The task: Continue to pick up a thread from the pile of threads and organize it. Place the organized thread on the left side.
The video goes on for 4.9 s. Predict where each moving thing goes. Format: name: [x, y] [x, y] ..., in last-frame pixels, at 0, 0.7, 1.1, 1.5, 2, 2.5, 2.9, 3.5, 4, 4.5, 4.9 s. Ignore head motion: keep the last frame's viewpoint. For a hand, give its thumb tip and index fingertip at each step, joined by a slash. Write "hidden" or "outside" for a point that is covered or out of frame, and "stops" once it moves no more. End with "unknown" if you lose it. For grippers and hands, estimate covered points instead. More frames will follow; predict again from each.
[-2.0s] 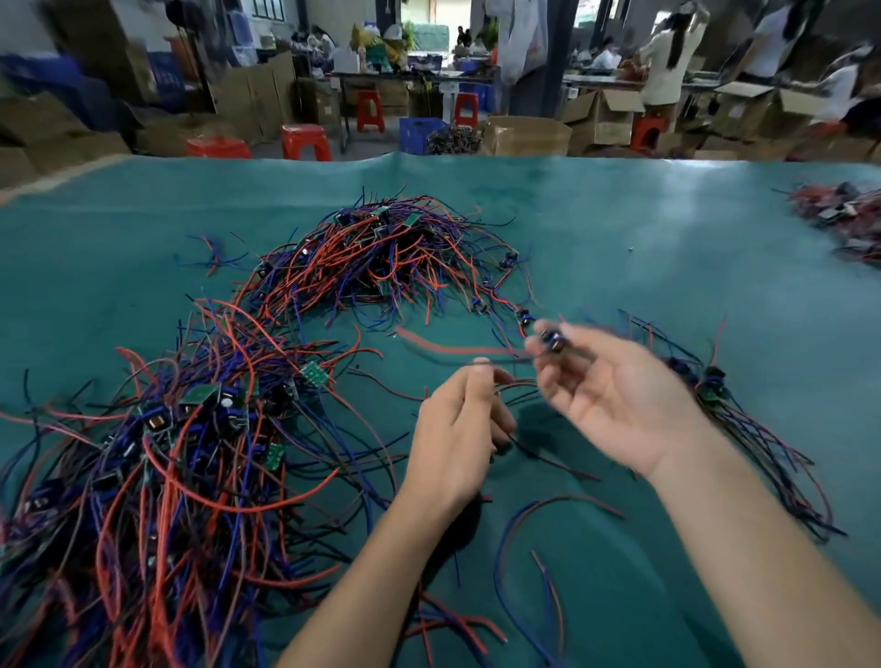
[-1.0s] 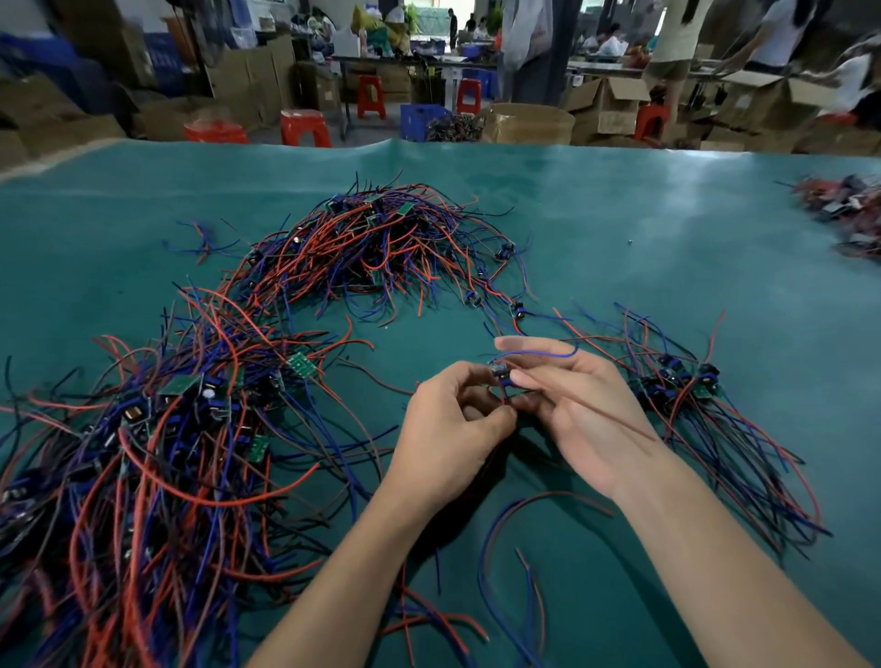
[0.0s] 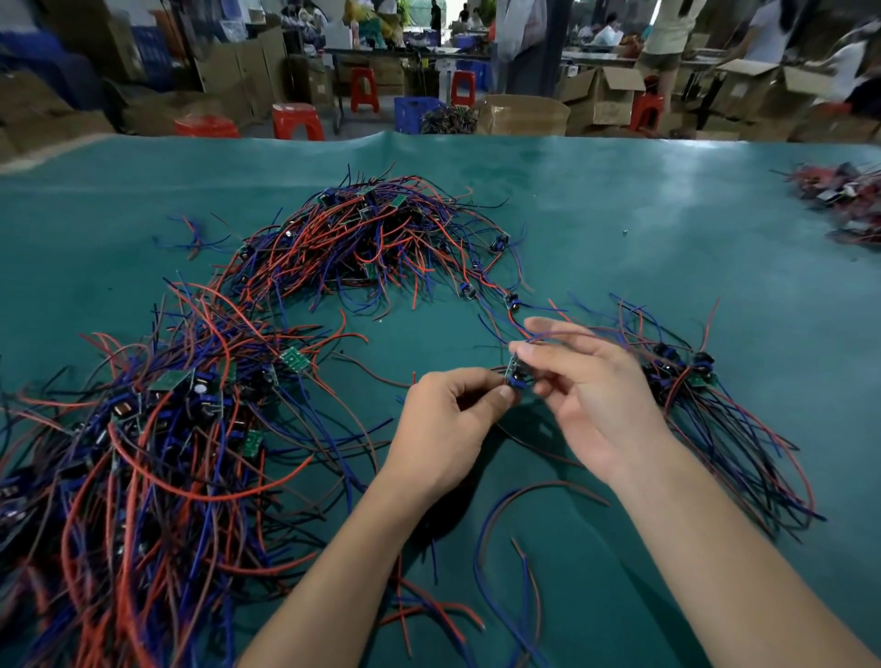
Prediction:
small circuit board with red and blue wires: [518, 373] [522, 383] [531, 387] [533, 389] [513, 352] [727, 163] [217, 380] hidden hidden hidden hidden
small circuit board with red and blue wires: [512, 302] [512, 302] [512, 302] [512, 302] [512, 302] [512, 302] [500, 299] [484, 296] [506, 339] [504, 363] [513, 375]
left hand: [509, 389]/[516, 399] [508, 392]/[515, 411] [511, 398]/[519, 416] [510, 399]/[520, 417] [502, 378]/[513, 407] [509, 389]/[523, 403] [499, 398]/[518, 406] [494, 397]/[513, 397] [493, 349]/[508, 388] [484, 370]/[497, 398] [497, 378]/[500, 419]
right hand: [514, 355]/[522, 330] [535, 343]/[536, 353] [591, 319]/[594, 325] [672, 306]/[675, 306] [494, 362]/[495, 375] [700, 148]/[682, 183] [309, 291]/[355, 306] [535, 277]/[525, 268] [492, 345]/[506, 333] [504, 345]/[498, 361] [508, 353]/[516, 357]

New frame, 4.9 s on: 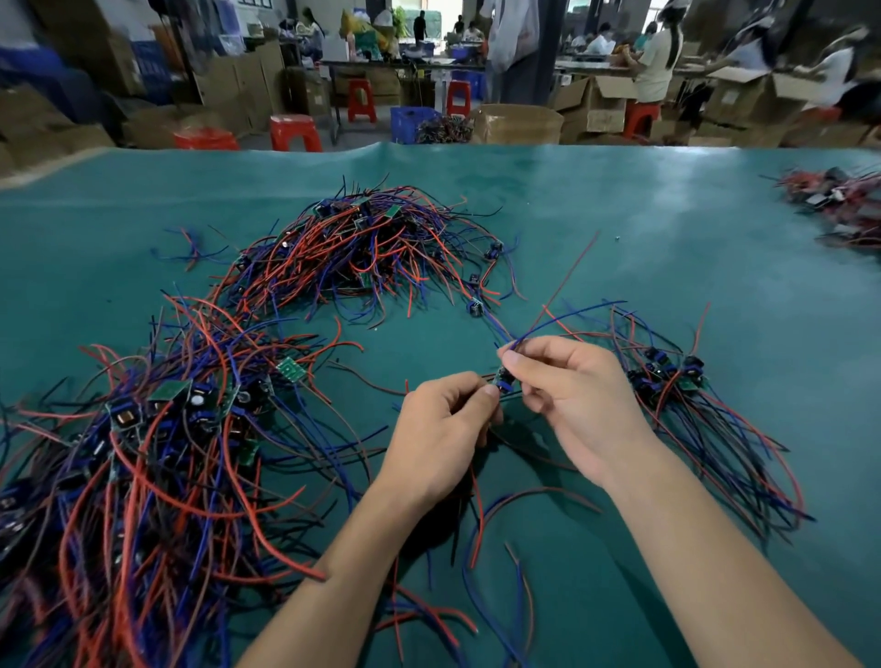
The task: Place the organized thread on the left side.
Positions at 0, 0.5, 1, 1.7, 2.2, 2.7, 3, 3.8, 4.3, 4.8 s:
small circuit board with red and blue wires: [505, 381] [517, 387] [521, 396] [495, 358] [652, 281] [206, 417] stops
small circuit board with red and blue wires: [476, 309] [476, 309] [476, 309] [476, 309] [476, 309] [474, 306] [473, 305] [489, 366] [493, 370] [514, 377]
left hand: [490, 384]/[493, 425] [499, 389]/[499, 427] [505, 396]/[506, 434] [478, 376]/[493, 402] [499, 399]/[505, 424] [491, 392]/[501, 422] [493, 387]/[500, 407] [484, 353]/[504, 398] [480, 385]/[493, 402] [489, 393]/[509, 406]
right hand: [501, 360]/[508, 363] [530, 344]/[532, 347] [630, 321]/[634, 324] [484, 366]/[485, 373] [638, 282]/[640, 285] [287, 261]/[336, 299] [472, 320]/[455, 309] [482, 345]/[485, 346] [496, 356]/[531, 356] [568, 321]/[598, 329]

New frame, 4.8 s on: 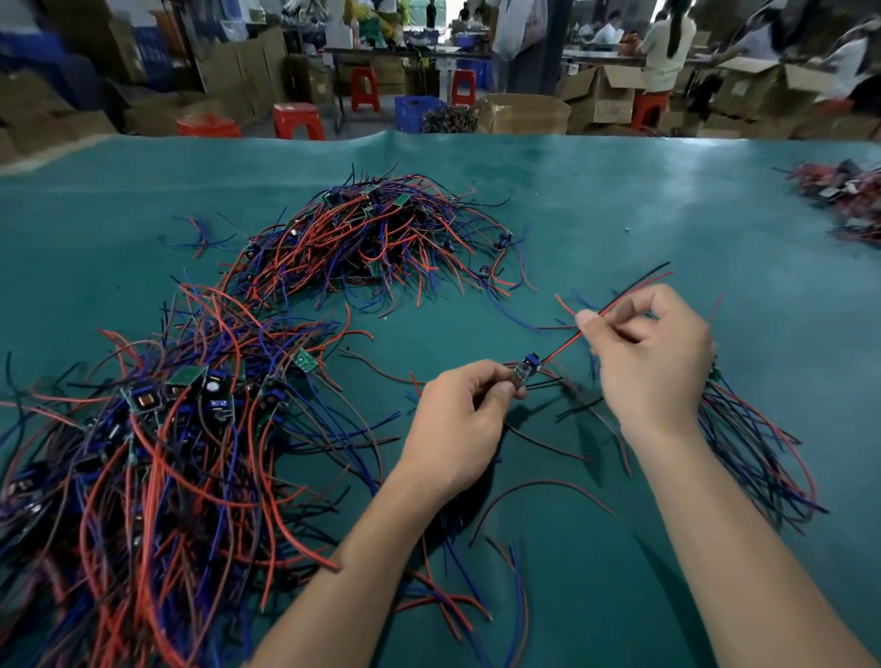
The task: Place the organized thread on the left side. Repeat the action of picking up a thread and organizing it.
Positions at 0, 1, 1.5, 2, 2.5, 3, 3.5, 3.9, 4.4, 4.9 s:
small circuit board with red and blue wires: [527, 366] [515, 336] [756, 255] [169, 404] stops
small circuit board with red and blue wires: hidden hidden hidden hidden [482, 273] [480, 271] [471, 307] [472, 307] [508, 328] [477, 337]
left hand: [501, 382]/[522, 396] [495, 370]/[502, 386] [508, 383]/[510, 399] [487, 401]/[501, 412] [502, 382]/[512, 382] [500, 381]/[509, 377] [472, 376]/[452, 336] [467, 383]/[487, 364] [510, 391]/[528, 381] [471, 356]/[492, 367]
right hand: [582, 311]/[612, 319] [505, 340]/[506, 346] [754, 243]/[720, 285] [233, 293]/[309, 314] [481, 295]/[482, 288] [508, 289]/[503, 289] [547, 337]/[533, 334] [515, 352]/[508, 354] [531, 351]/[529, 372] [479, 412]/[492, 430]

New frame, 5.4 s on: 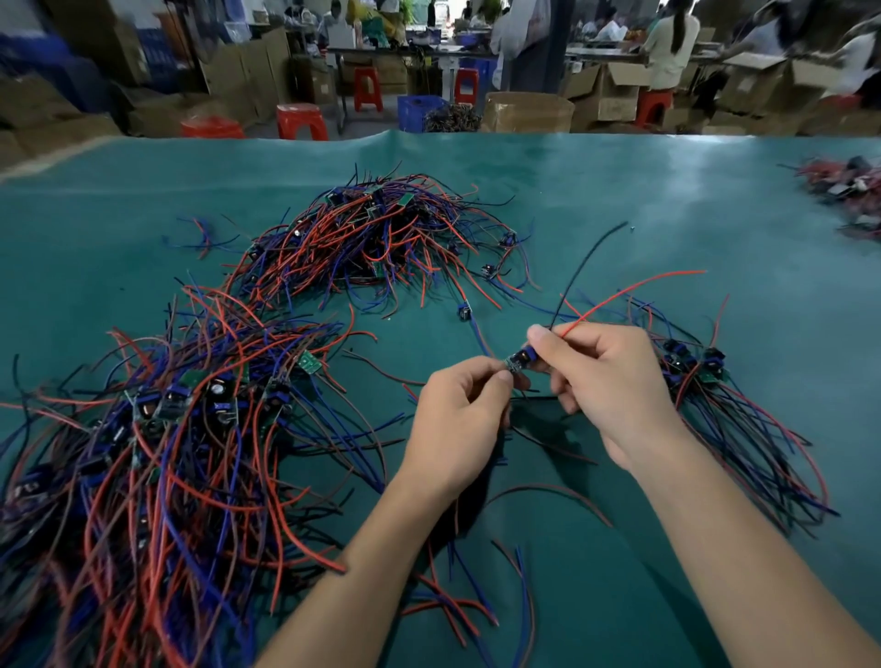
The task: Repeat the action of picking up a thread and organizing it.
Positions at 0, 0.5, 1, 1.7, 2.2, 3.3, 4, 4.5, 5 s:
small circuit board with red and blue wires: [522, 358] [536, 368] [506, 353] [692, 285] [218, 405] stops
small circuit board with red and blue wires: [464, 313] [464, 313] [464, 313] [464, 313] hidden [494, 359] [516, 365] [545, 380] [519, 348]
left hand: [502, 374]/[524, 390] [509, 380]/[533, 396] [494, 365]/[511, 377] [526, 393]/[540, 414] [510, 387]/[524, 394] [504, 368]/[508, 390] [515, 378]/[520, 391] [530, 392]/[534, 408] [506, 384]/[515, 377]
right hand: [530, 325]/[525, 348] [641, 296]/[641, 314] [510, 339]/[509, 361] [710, 253]/[703, 282] [343, 266]/[386, 292] [511, 356]/[507, 355] [519, 342]/[514, 348] [671, 290]/[679, 302] [508, 354]/[513, 362]

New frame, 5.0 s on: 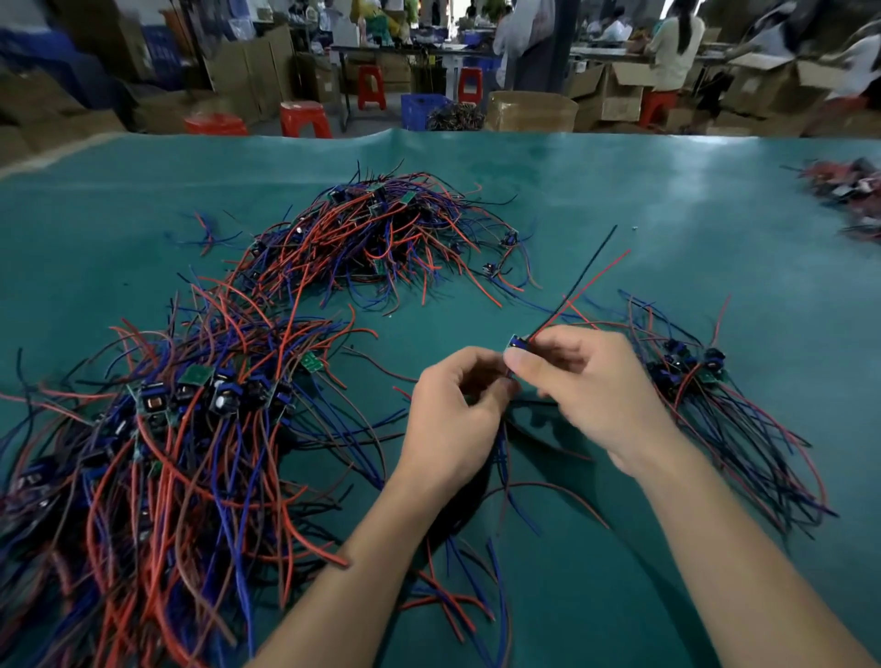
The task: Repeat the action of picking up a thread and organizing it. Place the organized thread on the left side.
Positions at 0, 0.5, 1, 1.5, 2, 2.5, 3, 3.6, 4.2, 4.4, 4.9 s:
small circuit board with red and blue wires: [519, 346] [629, 273] [276, 250] [235, 372] stops
small circuit board with red and blue wires: [491, 270] [491, 270] [491, 270] [491, 270] [490, 280] [490, 347] [514, 349] [528, 357] [735, 280] [757, 268] hidden
left hand: [506, 382]/[515, 375] [534, 387]/[531, 401] [521, 387]/[520, 394] [519, 389]/[522, 378] [513, 388]/[515, 372] [487, 358]/[500, 375] [502, 371]/[513, 388] [511, 380]/[521, 397] [517, 391]/[531, 404] [508, 389]/[525, 400] [507, 391]/[523, 387]
right hand: [508, 352]/[513, 360] [616, 273]/[622, 288] [270, 191]/[307, 242] [492, 309]/[494, 287] [515, 307]/[506, 288] [507, 431]/[500, 405] [530, 339]/[514, 356] [542, 338]/[550, 343] [773, 264]/[790, 259] [799, 226]/[808, 221] [516, 286]/[511, 289]

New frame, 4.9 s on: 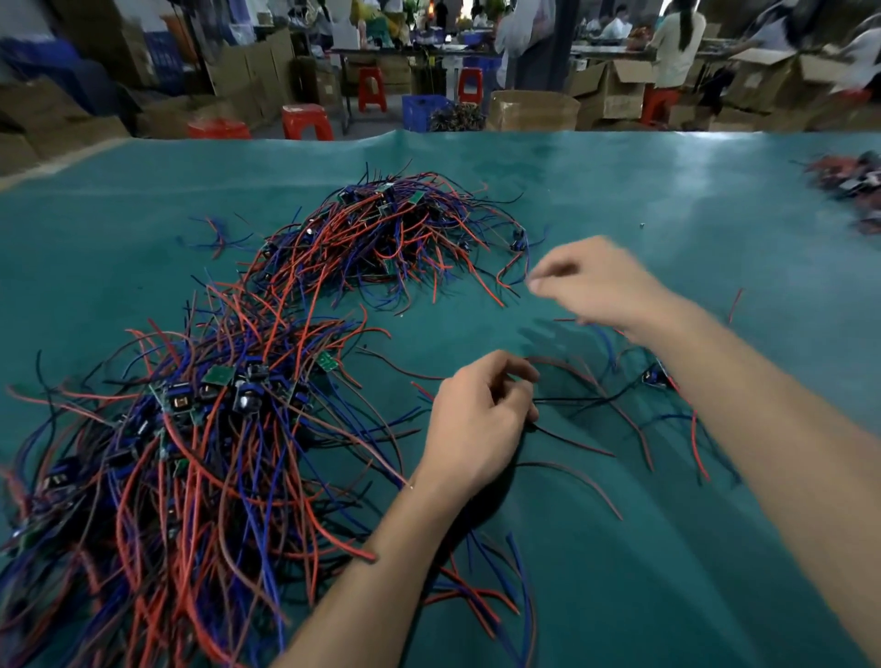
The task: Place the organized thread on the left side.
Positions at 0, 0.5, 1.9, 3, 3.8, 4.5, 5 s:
small circuit board with red and blue wires: [519, 241] [519, 270] [561, 350] [592, 374] [557, 333] [495, 137] [262, 362]
left hand: [521, 388]/[537, 384] [518, 362]/[526, 363] [536, 370]/[544, 399] [542, 389]/[551, 409] [537, 372]/[547, 377] [534, 392]/[548, 407] [526, 397]/[544, 395]
right hand: [527, 284]/[522, 287] [532, 262]/[529, 280] [566, 349]/[544, 332] [738, 294]/[732, 296] [550, 344]/[554, 320] [471, 146]/[463, 178] [466, 292]/[461, 280]

